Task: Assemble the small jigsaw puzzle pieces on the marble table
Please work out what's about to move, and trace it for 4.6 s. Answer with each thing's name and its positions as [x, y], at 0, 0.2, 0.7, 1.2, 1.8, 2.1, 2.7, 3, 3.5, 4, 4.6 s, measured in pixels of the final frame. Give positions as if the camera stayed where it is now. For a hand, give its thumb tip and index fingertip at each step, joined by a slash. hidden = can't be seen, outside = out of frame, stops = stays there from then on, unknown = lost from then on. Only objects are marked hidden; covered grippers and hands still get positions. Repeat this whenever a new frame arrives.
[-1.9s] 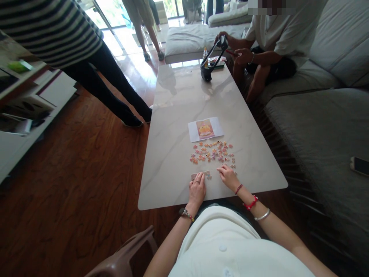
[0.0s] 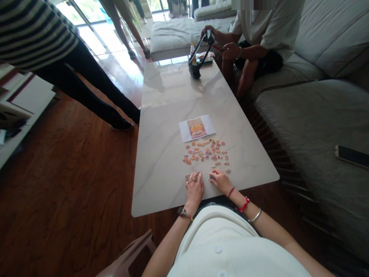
small jigsaw piece: hidden hidden hidden [214, 175] [207, 173] [205, 172] [204, 172] [209, 177] stops
left hand: [201, 183]/[202, 174] [200, 180]/[201, 173] [199, 179]/[201, 176] [208, 183]/[209, 179] [201, 180]/[201, 173] [200, 183]/[201, 174] stops
right hand: [211, 181]/[209, 177] [211, 180]/[209, 177] [213, 176]/[213, 176] [214, 177]/[213, 176] [209, 175]/[207, 172] [207, 174]/[205, 172] [205, 173]/[204, 174] [211, 176]/[208, 176] [221, 166]/[218, 164] [222, 165]/[220, 164] [214, 171]/[214, 169]

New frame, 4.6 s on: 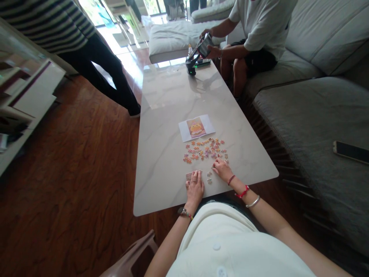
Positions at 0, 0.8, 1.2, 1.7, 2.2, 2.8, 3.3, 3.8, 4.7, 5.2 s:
small jigsaw piece: [209, 175] [209, 175] [209, 175] [209, 175] [209, 175] [209, 175] [208, 173] [202, 173] [207, 169] [205, 170]
small jigsaw piece: [213, 168] [204, 167] [202, 169] [201, 170] [201, 170] hidden hidden hidden hidden hidden
left hand: [201, 183]/[201, 172] [201, 183]/[201, 173] [201, 183]/[201, 172] [201, 184]/[200, 172] [201, 184]/[201, 173] [190, 178]/[193, 167] [195, 183]/[199, 173] stops
right hand: [214, 169]/[214, 168] [206, 170]/[206, 170] [203, 171]/[204, 171] [202, 172]/[203, 171] [203, 173]/[203, 173] [212, 175]/[209, 171] [210, 173]/[209, 174] [202, 174]/[201, 173] [209, 171]/[207, 168] [207, 172]/[204, 170]

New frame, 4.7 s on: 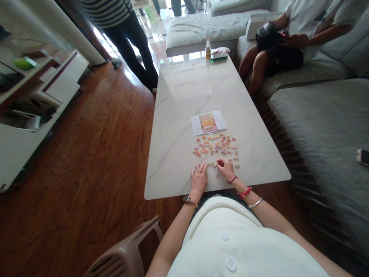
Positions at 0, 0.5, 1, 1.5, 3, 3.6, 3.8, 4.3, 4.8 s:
small jigsaw piece: [218, 176] [218, 176] [218, 176] [218, 176] [218, 176] [218, 173] [216, 170] [210, 166] [211, 164]
right hand: [218, 165]/[216, 163] [216, 166]/[214, 164] [216, 165]/[214, 163] [215, 166]/[212, 165] [223, 168]/[219, 164] [219, 176]/[217, 173] [218, 173]/[215, 170] [212, 167]/[210, 165] [214, 167]/[211, 166]

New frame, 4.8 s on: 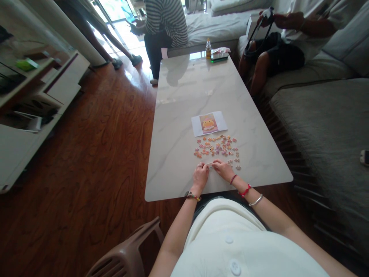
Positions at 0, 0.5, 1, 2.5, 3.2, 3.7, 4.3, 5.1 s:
assembled jigsaw section: [205, 166] [206, 166] [204, 167] [211, 164] stops
right hand: [215, 168]/[212, 167] [216, 169]/[210, 167] [212, 174]/[207, 169] [239, 170]/[236, 165] [240, 165]/[238, 160] [237, 160]/[235, 156] [225, 148]/[223, 144] [240, 163]/[239, 163]

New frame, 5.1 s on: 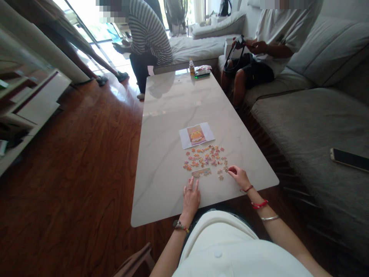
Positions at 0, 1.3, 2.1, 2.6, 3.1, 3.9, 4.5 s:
small jigsaw piece: [227, 170] [215, 178] [212, 177] [210, 173] [209, 174] hidden hidden
left hand: [197, 192]/[198, 181] [214, 180]/[212, 180] [210, 181]/[210, 178] [207, 183]/[210, 174] [207, 182]/[210, 174] [192, 176]/[195, 169] [196, 183]/[198, 177]
right hand: [229, 172]/[228, 172] [215, 179]/[215, 177] [213, 177]/[211, 175] [210, 174]/[209, 176] [211, 177]/[209, 177] [227, 170]/[226, 169] [218, 178]/[218, 177]

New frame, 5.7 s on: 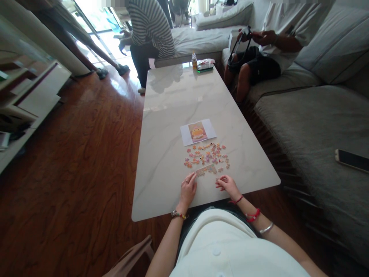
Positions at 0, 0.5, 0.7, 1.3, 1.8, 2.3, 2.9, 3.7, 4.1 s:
small jigsaw piece: [217, 181] [206, 177] [203, 178] [201, 176] [200, 177] [200, 176] hidden hidden hidden
right hand: [218, 180]/[220, 181] [207, 179]/[207, 177] [203, 180]/[203, 178] [201, 178]/[202, 177] [201, 177]/[202, 176] [204, 181]/[201, 179] [204, 187]/[199, 181] [228, 167]/[227, 165] [229, 168]/[227, 164]

